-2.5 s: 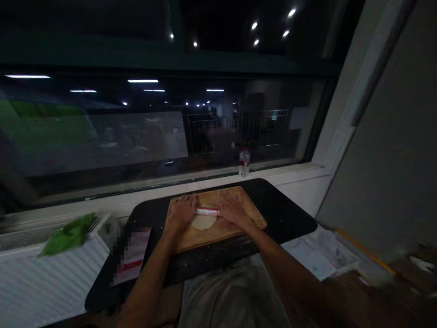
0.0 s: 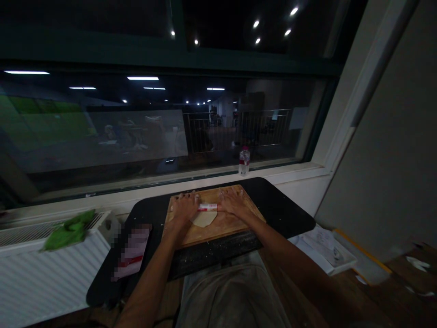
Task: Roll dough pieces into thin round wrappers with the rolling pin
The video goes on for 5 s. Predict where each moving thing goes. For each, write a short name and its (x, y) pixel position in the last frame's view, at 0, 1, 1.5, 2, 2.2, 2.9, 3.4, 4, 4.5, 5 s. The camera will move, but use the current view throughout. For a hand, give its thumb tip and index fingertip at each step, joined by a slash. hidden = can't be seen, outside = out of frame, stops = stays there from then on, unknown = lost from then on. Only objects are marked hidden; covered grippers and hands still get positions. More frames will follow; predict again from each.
wooden rolling pin with red and white label: (208, 208) (211, 191) (208, 196) (205, 217) (205, 218) (206, 220) (207, 216) (208, 211) (209, 210) (206, 215)
left hand: (197, 196)/(194, 194) (220, 211)/(202, 206) unknown
right hand: (218, 197)/(218, 191) (222, 195)/(220, 193) (218, 200)/(218, 202) (214, 218)/(215, 219) (213, 218)/(215, 217) (215, 213)/(218, 204) unknown

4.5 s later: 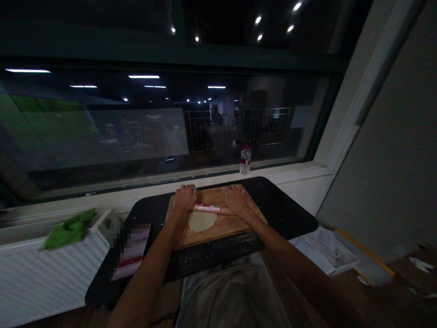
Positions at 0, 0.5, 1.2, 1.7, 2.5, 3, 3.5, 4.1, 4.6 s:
left hand: (194, 189)/(195, 187) (193, 198)/(192, 190) (192, 196)/(193, 190) (191, 195)/(193, 189) (194, 198)/(195, 193) (194, 197)/(195, 195) stops

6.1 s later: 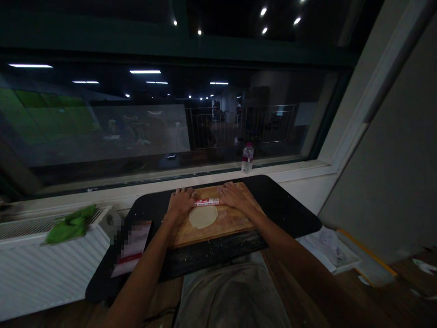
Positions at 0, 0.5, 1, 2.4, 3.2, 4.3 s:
wooden rolling pin with red and white label: (208, 202) (209, 205) (209, 209) (213, 219) (211, 216) (209, 217)
left hand: (193, 197)/(194, 194) (194, 201)/(194, 200) (194, 211)/(194, 205) (197, 230)/(197, 214) (199, 228)/(198, 212) (197, 229)/(201, 211)
right hand: (219, 193)/(219, 191) (219, 197)/(216, 194) (222, 201)/(218, 195) (229, 218)/(224, 205) (210, 228)/(215, 203) (205, 230)/(201, 213)

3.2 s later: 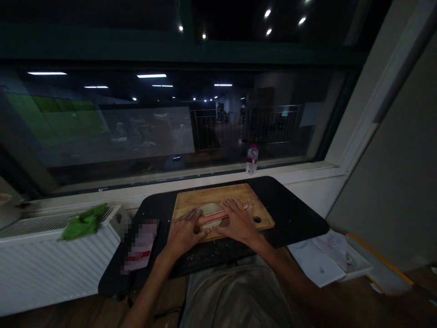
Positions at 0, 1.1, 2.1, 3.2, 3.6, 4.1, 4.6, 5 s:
wooden rolling pin with red and white label: (215, 216) (214, 216) (213, 220) (213, 221) (212, 226) (212, 221) (215, 216) (216, 218)
left hand: (204, 227)/(202, 212) (202, 228)/(205, 211) (200, 231)/(209, 219) (199, 226)/(209, 218) (201, 229)/(208, 224) (198, 223)/(207, 213) (196, 209)/(199, 195) (197, 212)/(199, 201)
right hand: (214, 227)/(219, 203) (210, 229)/(206, 212) (216, 228)/(205, 219) (219, 226)/(205, 220) (219, 234)/(204, 226) (214, 223)/(206, 221) (222, 206)/(223, 194) (222, 206)/(223, 196)

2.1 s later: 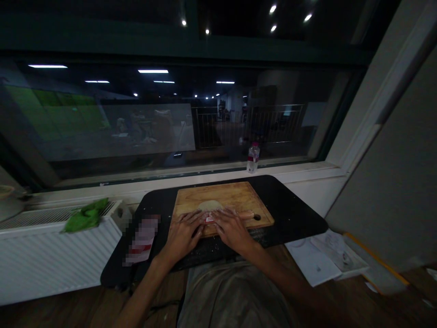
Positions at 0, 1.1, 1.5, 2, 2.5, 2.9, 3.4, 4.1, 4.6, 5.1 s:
left hand: (201, 227)/(210, 216) (200, 222)/(209, 214) (201, 225)/(208, 220) (198, 219)/(208, 209) (197, 206)/(200, 192) (198, 209)/(199, 198) (199, 216)/(198, 205) (197, 207)/(195, 197) (197, 214)/(200, 206) (204, 218)/(200, 207)
right hand: (216, 224)/(206, 215) (219, 223)/(205, 216) (219, 230)/(204, 222) (214, 219)/(206, 217) (222, 203)/(224, 192) (223, 203)/(224, 193) (223, 203)/(223, 195) (221, 196)/(222, 188) (217, 193)/(219, 187) (218, 196)/(217, 189)

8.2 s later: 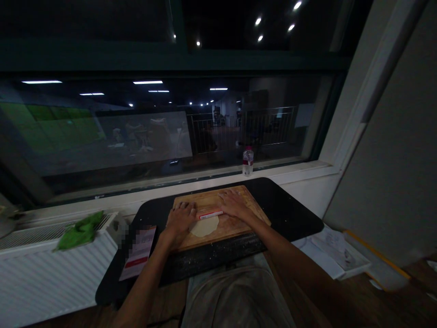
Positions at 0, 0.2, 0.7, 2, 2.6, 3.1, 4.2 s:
wooden rolling pin with red and white label: (210, 213) (209, 216) (211, 219) (214, 230) (212, 226) (209, 217) (209, 216)
left hand: (191, 213)/(196, 206) (192, 217)/(196, 208) (196, 222)/(195, 215) (198, 234)/(195, 224) (196, 229)/(193, 218) (191, 214)/(189, 209) (204, 227)/(201, 213)
right hand: (218, 204)/(218, 195) (218, 205)/(220, 196) (223, 204)/(223, 205) (230, 218)/(230, 206) (226, 213)/(223, 206) (217, 201)/(215, 198) (210, 199)/(208, 196)

